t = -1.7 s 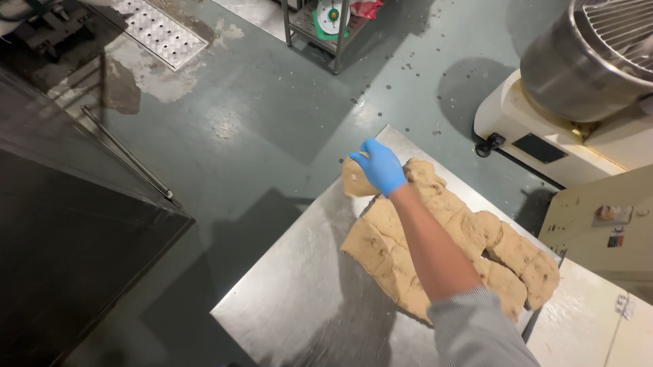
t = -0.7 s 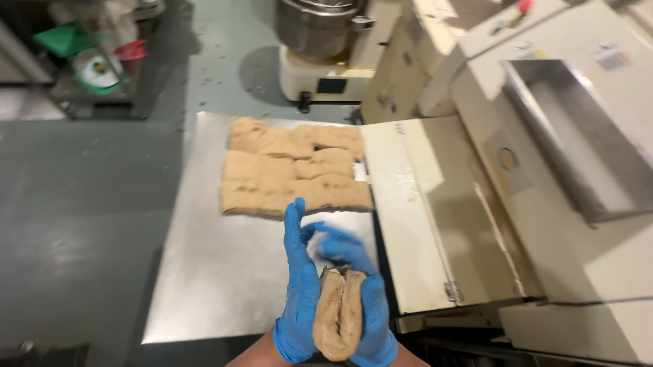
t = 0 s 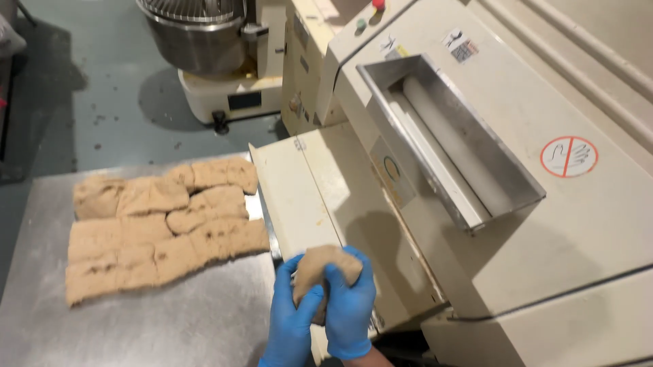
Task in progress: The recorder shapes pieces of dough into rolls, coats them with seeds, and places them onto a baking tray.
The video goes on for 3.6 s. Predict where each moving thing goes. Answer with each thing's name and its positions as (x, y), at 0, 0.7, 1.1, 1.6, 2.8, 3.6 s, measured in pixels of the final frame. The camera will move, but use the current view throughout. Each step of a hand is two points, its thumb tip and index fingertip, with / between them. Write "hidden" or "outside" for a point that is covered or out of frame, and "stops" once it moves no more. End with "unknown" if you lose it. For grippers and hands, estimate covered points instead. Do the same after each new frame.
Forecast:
tan dough piece: (322, 273) (458, 147) (436, 164) stops
tan dough piece: (92, 190) (96, 188) (116, 200) (102, 200) (227, 341) (289, 274)
left hand: (319, 288)/(309, 261) (139, 207)/(120, 197) (124, 203)/(103, 185) (107, 219)/(97, 212) (183, 318)/(188, 323) (285, 283)/(282, 255)
right hand: (338, 270)/(337, 257) (468, 156)/(479, 136) (437, 211)/(441, 198) (422, 318)/(420, 303) (247, 295)/(249, 282) (360, 254)/(354, 232)

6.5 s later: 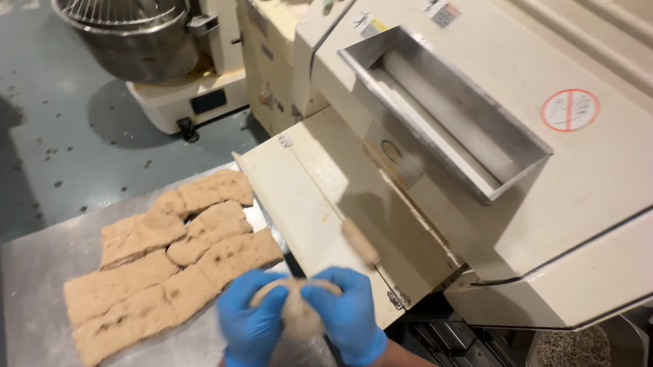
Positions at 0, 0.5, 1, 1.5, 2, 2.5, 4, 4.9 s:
tan dough piece: (296, 306) (336, 322) (350, 298) (353, 302) (453, 152) (439, 137) stops
tan dough piece: (261, 248) (261, 248) (261, 248) (261, 248) (261, 248) (261, 248) (343, 339) (340, 277)
left hand: (281, 298)/(276, 283) (289, 291)/(278, 270) (342, 301)/(340, 269) (341, 287)/(341, 278) (291, 298)/(283, 270) (228, 345)/(223, 325) (274, 325)/(285, 318) (337, 302)/(324, 281)
right hand: (313, 290)/(313, 288) (328, 303)/(325, 284) (400, 277)/(393, 247) (374, 310)/(370, 296) (467, 137)/(457, 126) (302, 217)/(298, 199) (410, 326)/(398, 325) (377, 271)/(369, 249)

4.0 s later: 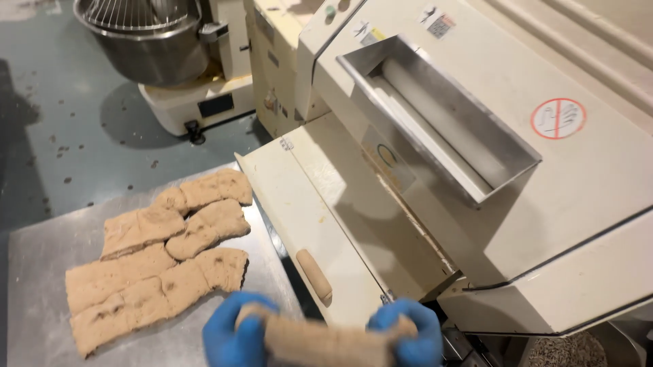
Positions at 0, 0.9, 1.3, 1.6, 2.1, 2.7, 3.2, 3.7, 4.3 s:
tan dough piece: hidden (295, 244) (295, 244) (295, 244) (295, 244) (290, 241) (213, 365) outside outside
tan dough piece: (326, 341) (326, 280) (316, 332) (311, 334) (458, 119) hidden hidden hidden hidden
left hand: (259, 323)/(271, 317) (321, 304)/(311, 283) (293, 305)/(299, 301) (286, 301)/(302, 301) (222, 323)/(226, 305) outside (191, 334)/(178, 333) outside outside
right hand: (392, 330)/(381, 329) (362, 274)/(355, 253) (325, 340)/(330, 321) (306, 336)/(313, 304) (460, 116)/(471, 99) (292, 253)/(305, 246) (217, 360)/(224, 339) outside outside/(259, 346)

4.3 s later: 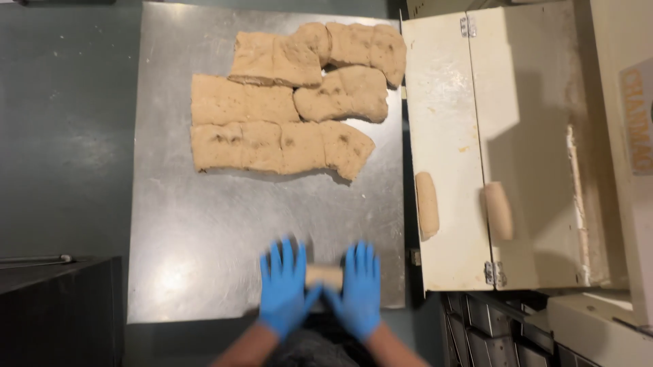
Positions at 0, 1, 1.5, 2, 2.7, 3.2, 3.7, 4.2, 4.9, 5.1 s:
tan dough piece: (323, 276) (327, 235) (431, 321) outside outside outside outside outside outside outside
left hand: (318, 272)/(296, 238) (324, 245)/(331, 219) unknown
right hand: (324, 277)/(357, 241) (470, 271)/(487, 249) outside outside outside outside outside outside outside outside

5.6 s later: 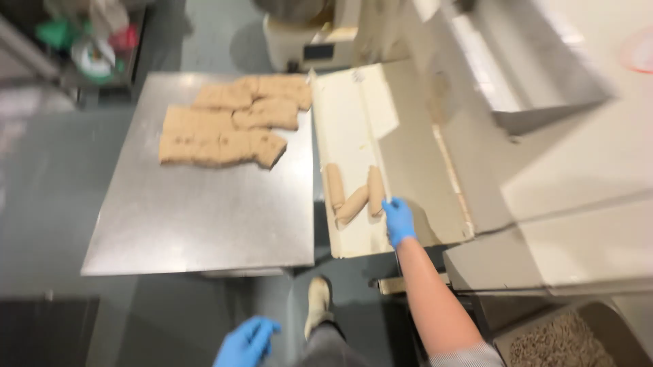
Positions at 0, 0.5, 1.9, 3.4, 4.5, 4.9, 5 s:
tan dough piece: (375, 191) (312, 174) (249, 203) hidden outside outside outside
left hand: (273, 331)/(280, 337) (212, 245)/(218, 247) (247, 210)/(233, 176) unknown
right hand: (381, 205)/(383, 201) (304, 187)/(320, 173) (264, 188)/(287, 167) outside outside outside outside

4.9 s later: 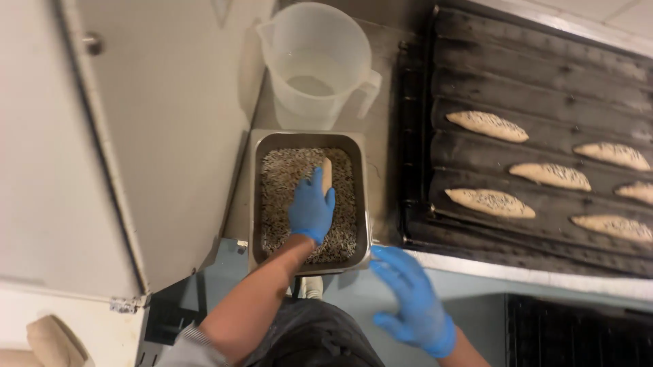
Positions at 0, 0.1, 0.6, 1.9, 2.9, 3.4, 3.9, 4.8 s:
tan dough piece: (53, 342) (53, 342) (53, 342) (53, 342) (53, 342) (56, 335) outside outside
tan dough piece: (323, 183) (328, 190) (321, 207) (539, 107) hidden hidden hidden hidden
left hand: (329, 191)/(316, 171) (336, 197)/(325, 176) (321, 181)/(330, 186) (516, 109)/(523, 96) outside outside outside outside
right hand: (369, 328)/(366, 269) (390, 311)/(400, 262) (469, 296)/(485, 258) (561, 118)/(557, 100) (150, 343)/(151, 347) (69, 312)/(85, 297) outside outside

